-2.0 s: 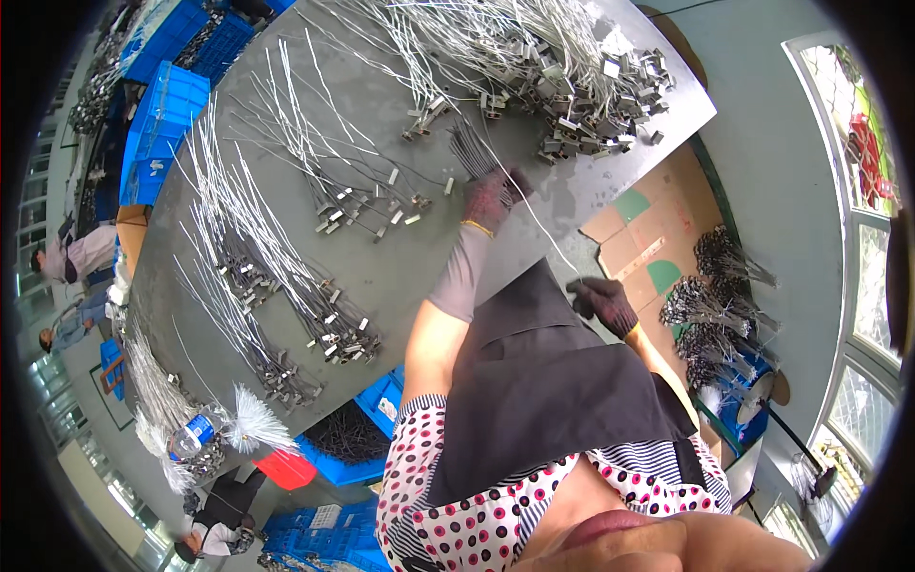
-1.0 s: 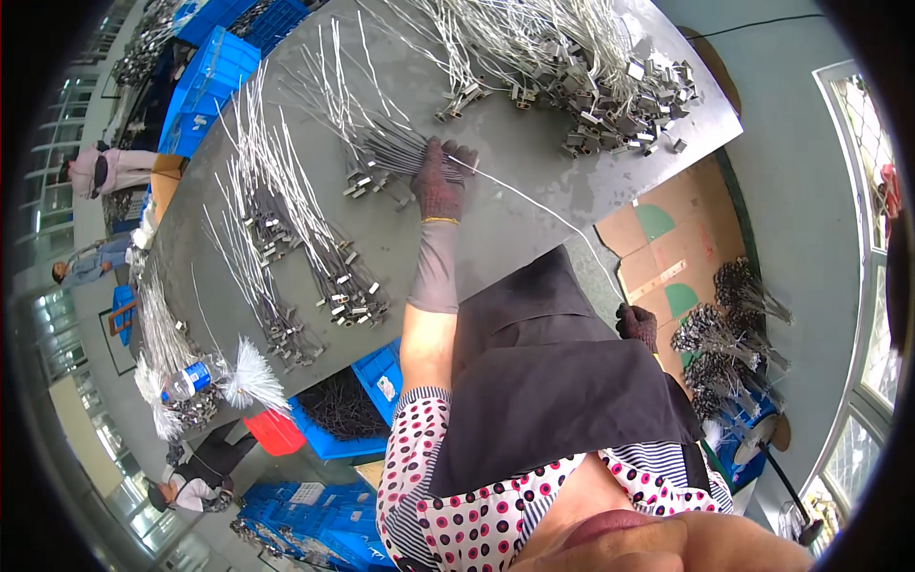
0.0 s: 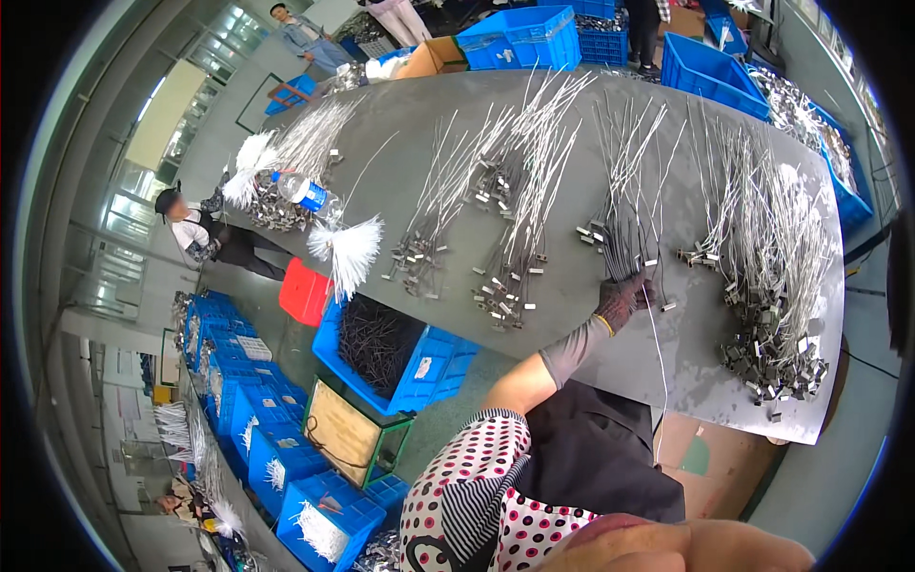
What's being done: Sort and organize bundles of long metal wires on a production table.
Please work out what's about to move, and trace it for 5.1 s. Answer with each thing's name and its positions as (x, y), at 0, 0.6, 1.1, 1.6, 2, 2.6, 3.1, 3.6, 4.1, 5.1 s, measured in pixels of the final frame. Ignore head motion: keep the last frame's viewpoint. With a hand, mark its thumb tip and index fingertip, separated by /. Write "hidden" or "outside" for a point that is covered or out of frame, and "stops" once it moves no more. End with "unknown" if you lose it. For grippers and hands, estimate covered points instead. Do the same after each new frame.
bundle of short black sleeves: (622, 260) (607, 238) (630, 268) (653, 285) (669, 284) (658, 268) (623, 252) (636, 266) (603, 238) (688, 324)
white wire with metal connector: (661, 357) (667, 355) (664, 369) (657, 288) (656, 237) (650, 226) (657, 229) (667, 225) stops
white wire with metal connector: hidden hidden hidden hidden hidden hidden (737, 268) (737, 268) (744, 261) (686, 375)
left hand: (643, 270)/(645, 275) (631, 245)/(635, 250) (647, 280)/(650, 284) (668, 314)/(671, 319) (687, 314)/(689, 318) (655, 293)/(650, 300) (637, 277)/(634, 277) (644, 291)/(638, 297) (611, 260)/(604, 265) (692, 345)/(694, 348)
right hand: (654, 449)/(648, 462) (663, 464)/(650, 479) (658, 456)/(646, 469) (672, 393)/(659, 404) (703, 306)/(683, 314) (721, 291)/(726, 306) (665, 314)/(677, 308) (636, 334)/(637, 318) (705, 314)/(716, 317) (624, 478)/(619, 474)

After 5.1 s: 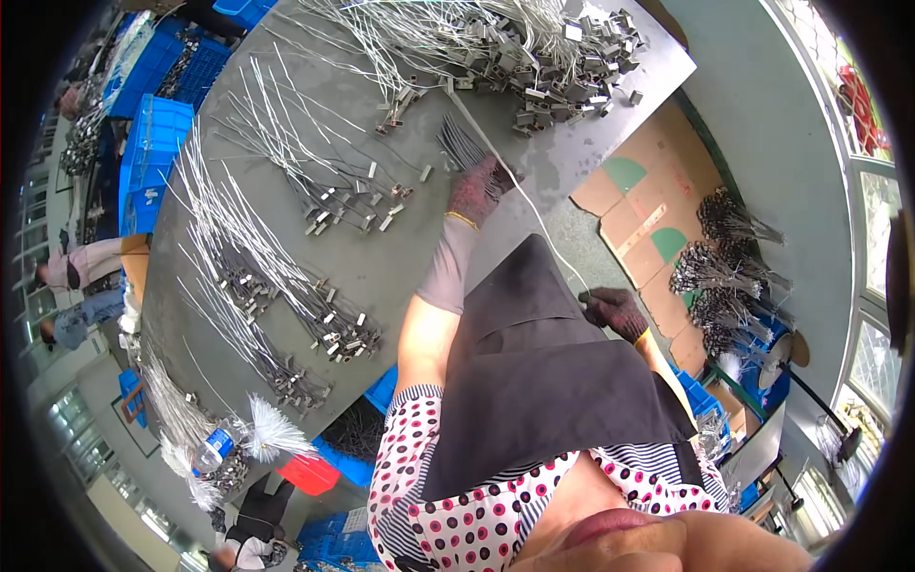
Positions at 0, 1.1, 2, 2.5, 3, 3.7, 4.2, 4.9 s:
bundle of short black sleeves: (465, 152) (457, 177) (401, 149) (370, 160) (436, 138) (378, 155) (330, 189) (292, 205)
white wire with metal connector: (516, 186) (454, 158) (357, 131) (350, 123) (350, 123) hidden hidden hidden
white wire with metal connector: hidden hidden hidden (396, 57) (477, 166) (500, 207) (477, 213) (433, 206)
left hand: (490, 158)/(496, 157) (484, 181)/(494, 176) (431, 148)/(435, 144) (388, 171)/(390, 180) (462, 142)/(472, 143) (402, 144)/(410, 142) (352, 165)/(361, 165) (310, 177)/(321, 175)
right hand: (589, 300)/(582, 299) (531, 232)/(531, 225) (440, 130)/(426, 145) (443, 114)/(436, 94) (556, 256)/(546, 251) (603, 288)/(600, 286) (598, 283)/(598, 281) (566, 253)/(569, 251)

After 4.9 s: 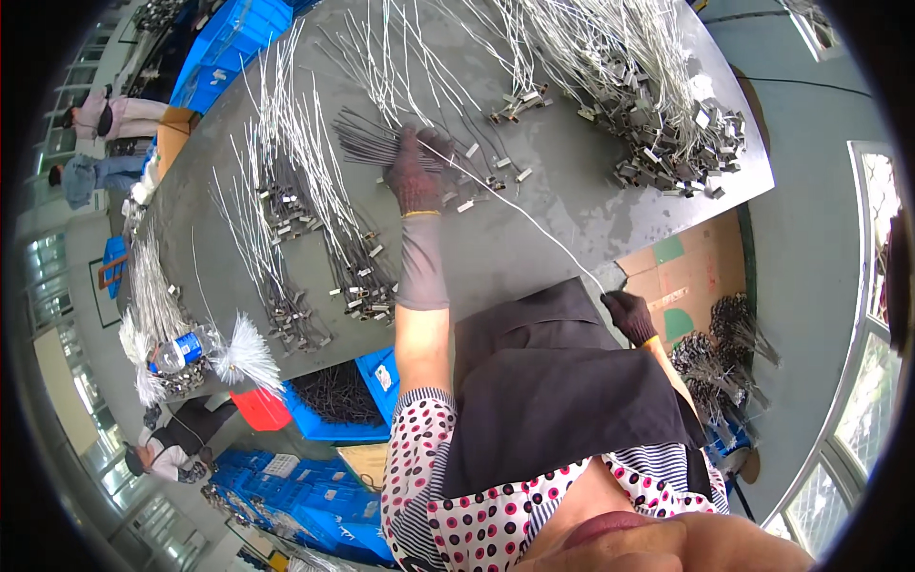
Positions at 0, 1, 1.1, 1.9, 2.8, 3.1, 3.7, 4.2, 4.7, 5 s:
bundle of short black sleeves: (379, 146) (450, 169) (459, 168) (465, 145) (538, 158) (495, 138) (450, 158) (456, 167) (523, 177) (511, 161)
white wire with metal connector: (515, 207) (530, 214) (529, 211) (463, 96) hidden hidden hidden hidden hidden hidden
white wire with metal connector: hidden hidden hidden (510, 37) (573, 215) (578, 238) (559, 235) (550, 227) (480, 124) (457, 96)
left hand: (411, 127)/(420, 130) (483, 165)/(490, 163) (492, 170)/(499, 167) (475, 169)/(468, 181) (561, 168)/(566, 173) (525, 135)/(532, 140) (487, 150)/(490, 150) (493, 162)/(496, 163) (540, 191)/(540, 192) (507, 177)/(496, 174)
right hand: (606, 299)/(607, 297) (609, 301)/(606, 296) (602, 292)/(599, 285) (519, 95)/(532, 86) (616, 342)/(609, 341) (627, 360)/(624, 368) (630, 329)/(631, 337) (625, 310)/(628, 321) (542, 167)/(530, 168) (525, 140)/(525, 134)

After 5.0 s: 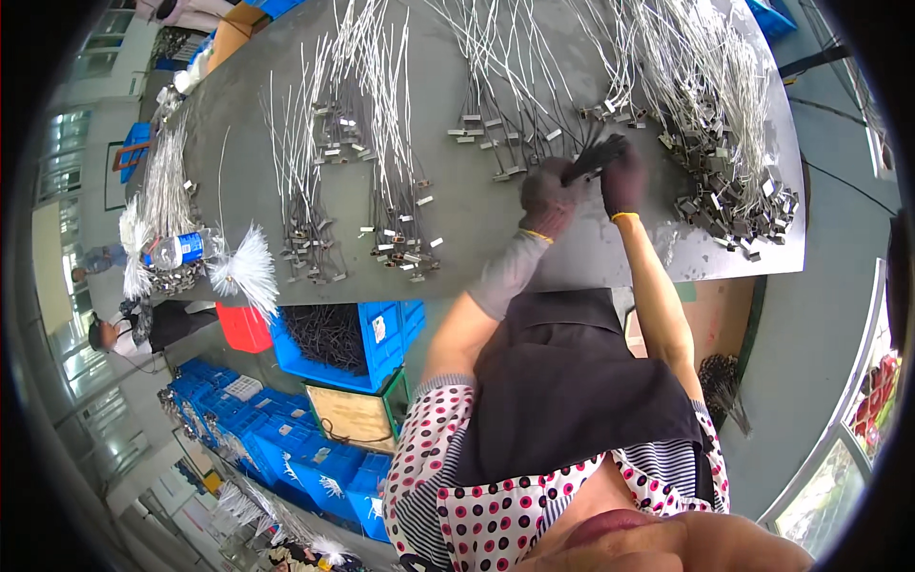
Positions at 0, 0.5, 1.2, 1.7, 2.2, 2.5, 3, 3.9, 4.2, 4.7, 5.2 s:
bundle of short black sleeves: (592, 160) (407, 161) (524, 97) (642, 94) (632, 177) (624, 163) (590, 143) (618, 173) (584, 168) (580, 164) (566, 159)
bunch of black-sleeved white wires: (508, 86) (473, 80) (469, 68) stops
white wire with metal connector: hidden hidden (635, 65) (665, 139) (690, 198) (674, 267) (660, 280) (588, 118) (602, 105) (606, 108) (590, 115)
left hand: (584, 174)/(572, 167) (435, 163)/(436, 175) (546, 115)/(542, 118) (645, 114)/(638, 125) (646, 203)/(644, 205) (649, 182)/(653, 186) (619, 155)/(622, 163) (616, 196)/(603, 200) (586, 192)/(582, 199) (595, 192)/(600, 196) (585, 192)/(591, 188)
right hand: (609, 146)/(609, 139) (505, 138)/(515, 122) (611, 132)/(616, 125) (651, 231)/(658, 227) (663, 297)/(663, 287) (645, 369)/(641, 368) (640, 385)/(636, 392) (626, 169)/(631, 173) (651, 141)/(664, 142) (589, 185)/(585, 174) (583, 219)/(588, 204)

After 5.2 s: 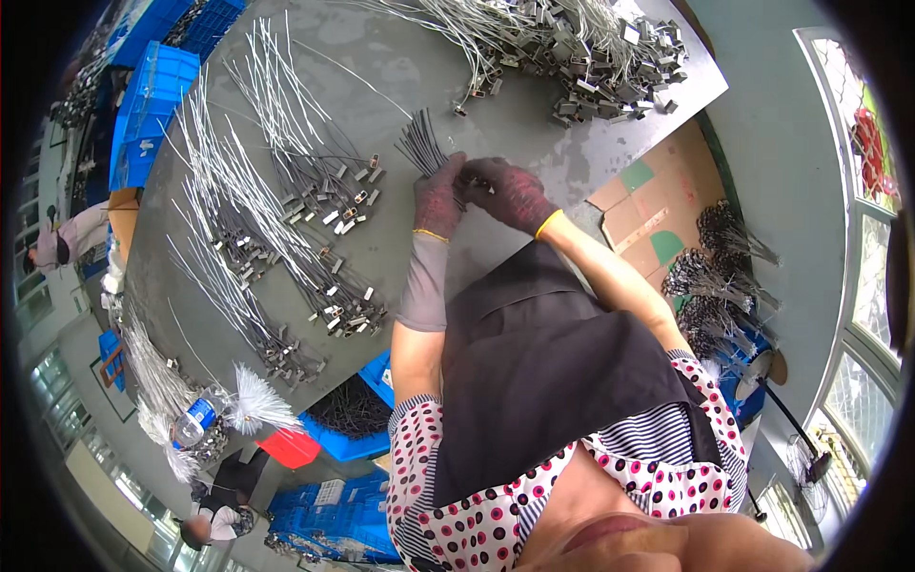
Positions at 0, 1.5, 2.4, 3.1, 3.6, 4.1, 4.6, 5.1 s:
bundle of short black sleeves: (426, 149) (412, 165) (475, 180) (512, 138) (421, 117) (405, 144) (397, 155) (367, 160)
white wire with metal connector: hidden (461, 28) (493, 41) (609, 213) (607, 230) (587, 222) (539, 197) (531, 220)
left hand: (461, 165)/(467, 156) (429, 176)/(424, 175) (504, 196)/(505, 187) (544, 152)/(549, 151) (459, 108)/(465, 104) (440, 128)/(449, 127) (430, 142)/(432, 134) (396, 147)/(401, 142)
right hand: (471, 192)/(468, 175) (486, 95)/(490, 77) (521, 106)/(529, 102) (621, 308)/(618, 313) (626, 309)/(623, 306) (632, 293)/(628, 296) (606, 263)/(604, 268) (619, 284)/(617, 286)

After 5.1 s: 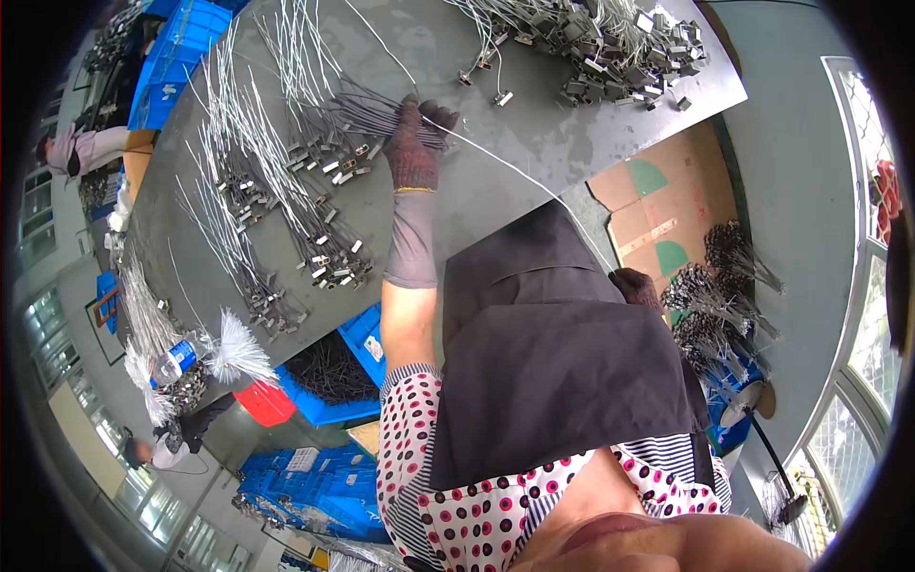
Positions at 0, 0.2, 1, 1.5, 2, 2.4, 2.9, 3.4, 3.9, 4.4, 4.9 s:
bundle of short black sleeves: (376, 114) (400, 119) (457, 106) (492, 100) (480, 97) (415, 94) (493, 115) (433, 109) (488, 111) (477, 243) (502, 328)
white wire with metal connector: (515, 169) (513, 163) (423, 66) stops
white wire with metal connector: hidden hidden hidden (520, 93) (562, 186) (552, 194) (495, 89) (466, 113) (446, 99) hidden hidden
left hand: (406, 105)/(412, 101) (434, 116)/(442, 111) (464, 130)/(451, 136) (518, 121)/(521, 116) (513, 102)/(522, 102) (457, 93)/(464, 88) (529, 133)/(539, 129) (468, 101)/(476, 102) (519, 128)/(519, 137) (487, 276)/(490, 280) (479, 342)/(492, 322)
right hand: (614, 277)/(612, 280) (595, 262)/(594, 259) (494, 87)/(514, 90) (573, 176)/(564, 167) (624, 301)/(621, 315) (633, 302)/(632, 311) (549, 171)/(543, 166) (554, 173)/(539, 197) (523, 123)/(516, 142) (626, 328)/(615, 318) (626, 330)/(619, 309)

